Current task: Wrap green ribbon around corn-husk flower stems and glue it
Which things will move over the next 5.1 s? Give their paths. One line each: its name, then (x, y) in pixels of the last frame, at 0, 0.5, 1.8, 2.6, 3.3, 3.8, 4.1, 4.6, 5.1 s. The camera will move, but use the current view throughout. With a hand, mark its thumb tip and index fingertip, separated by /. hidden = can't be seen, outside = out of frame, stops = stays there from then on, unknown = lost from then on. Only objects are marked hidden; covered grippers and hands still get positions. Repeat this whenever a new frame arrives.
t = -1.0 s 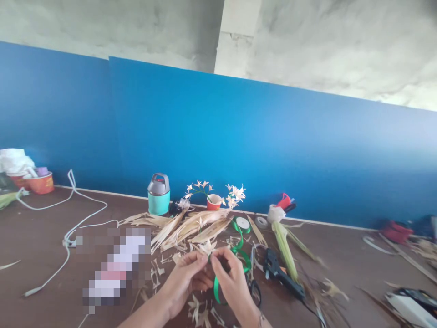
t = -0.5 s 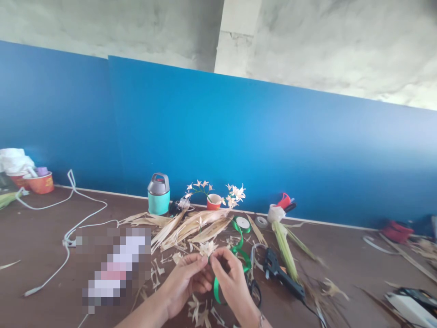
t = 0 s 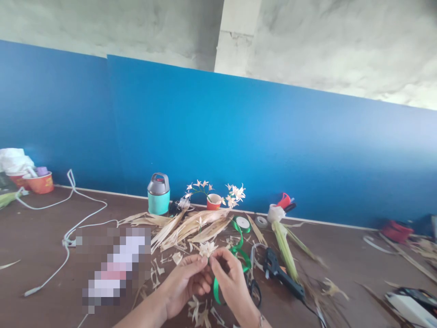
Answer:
left hand: (209, 258)/(209, 270) (209, 259)/(208, 273) (209, 269)/(208, 274) (209, 256)/(205, 260) (211, 260)/(208, 261) (212, 261)/(208, 262) (211, 257)/(205, 265) (210, 256)/(205, 266) (212, 260)/(205, 271)
right hand: (211, 256)/(211, 266) (209, 258)/(211, 267) (210, 267)/(211, 267) (215, 257)/(217, 259) (211, 255)/(214, 259) (211, 256)/(212, 257) (209, 258)/(212, 259) (213, 258)/(211, 255) (212, 261)/(212, 263)

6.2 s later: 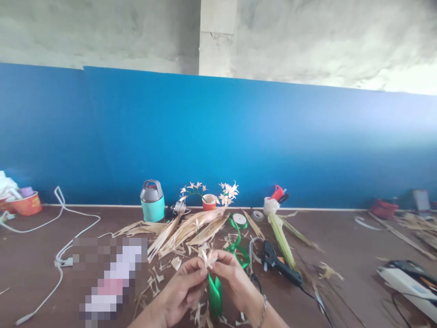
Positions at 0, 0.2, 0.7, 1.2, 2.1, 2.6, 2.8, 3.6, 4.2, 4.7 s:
corn-husk flower sprig: (207, 259) (203, 251) (203, 250) (204, 251) (204, 254) (206, 252) (207, 249) (206, 252) (208, 250) (208, 249)
green ribbon: (215, 293) (217, 291) (220, 289) (217, 287) (216, 287) (215, 284) stops
left hand: (208, 269)/(202, 275) (204, 257)/(199, 266) (204, 256)/(201, 263) (207, 260)/(202, 264) (206, 267)/(202, 272) (208, 263)/(203, 269) (212, 261)/(207, 268) (207, 264)/(201, 271) (209, 266)/(206, 263) (205, 259)/(206, 263)
right hand: (210, 265)/(212, 267) (208, 264)/(210, 260) (206, 259)/(210, 264) (205, 259)/(207, 260) (205, 262)/(207, 263) (208, 257)/(210, 260) (209, 253)/(211, 259) (206, 260)/(208, 263) (207, 255)/(211, 261) (207, 256)/(209, 260)

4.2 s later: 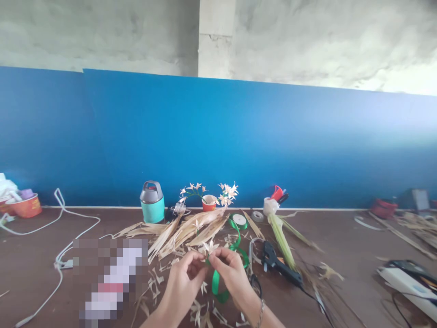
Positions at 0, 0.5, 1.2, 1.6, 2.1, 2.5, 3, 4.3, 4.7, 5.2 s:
left hand: (209, 267)/(207, 264) (205, 260)/(206, 264) (209, 262)/(206, 268) (202, 266)/(204, 268) (204, 265)/(205, 266) (209, 263)/(206, 272) (212, 268)/(208, 266) (207, 265)/(206, 273) stops

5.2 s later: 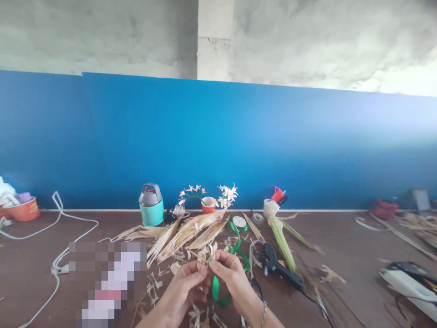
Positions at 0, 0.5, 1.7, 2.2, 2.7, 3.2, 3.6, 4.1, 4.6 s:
green ribbon: (216, 288) (215, 290) (216, 289) (216, 290) (218, 291) (220, 301) (223, 297) (225, 299) (225, 301)
left hand: (209, 268)/(207, 277) (202, 273)/(204, 274) (212, 270)/(208, 274) (211, 267)/(206, 280) (209, 264)/(206, 274) (206, 265)/(201, 272) (206, 264)/(200, 274) stops
right hand: (209, 262)/(213, 266) (208, 264)/(211, 269) (209, 262)/(213, 267) (208, 265)/(210, 263) (207, 264)/(211, 269) (201, 272)/(205, 280) (201, 272)/(206, 281) (201, 272)/(210, 278) (203, 275)/(210, 280)

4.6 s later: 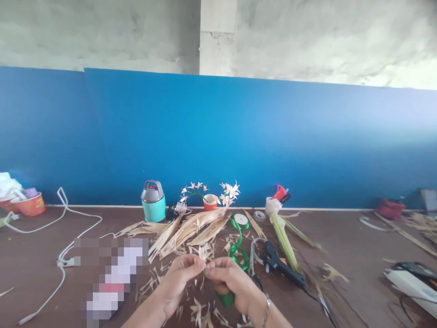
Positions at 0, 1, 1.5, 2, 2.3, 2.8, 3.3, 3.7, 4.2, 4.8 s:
green ribbon: (226, 297) (222, 289) (210, 262) (222, 283) (222, 282) (224, 292) (223, 292) (218, 291) (216, 289) (214, 279)
left hand: (206, 262)/(202, 272) (207, 257)/(201, 268) (204, 253)/(198, 267) (205, 255)/(202, 272) (206, 255)/(200, 269) (208, 260)/(202, 268) (205, 259)/(202, 267) (204, 259)/(203, 264) (208, 263)/(203, 267) (212, 267)/(210, 260)
right hand: (205, 271)/(212, 276) (205, 263)/(212, 276) (214, 250)/(209, 263) (199, 276)/(204, 283) (202, 271)/(205, 285) (206, 265)/(208, 271) (208, 269)/(206, 261) (207, 265)/(209, 271) (205, 268)/(209, 275) (209, 257)/(213, 266)

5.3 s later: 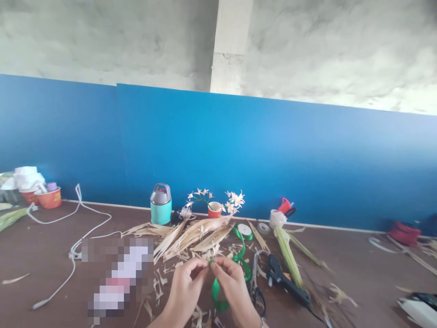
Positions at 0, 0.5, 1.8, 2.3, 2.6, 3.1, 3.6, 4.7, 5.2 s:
green ribbon: (216, 289) (217, 289) (220, 292) (221, 295) (222, 296) (221, 295) (225, 300) (223, 296) (222, 295)
right hand: (210, 263)/(210, 267) (212, 264)/(216, 266) (213, 263)/(216, 275) (211, 263)/(213, 272) (209, 265)/(213, 272) (210, 266)/(214, 273) (209, 265)/(209, 269) (211, 264)/(213, 272) (214, 265)/(213, 269)

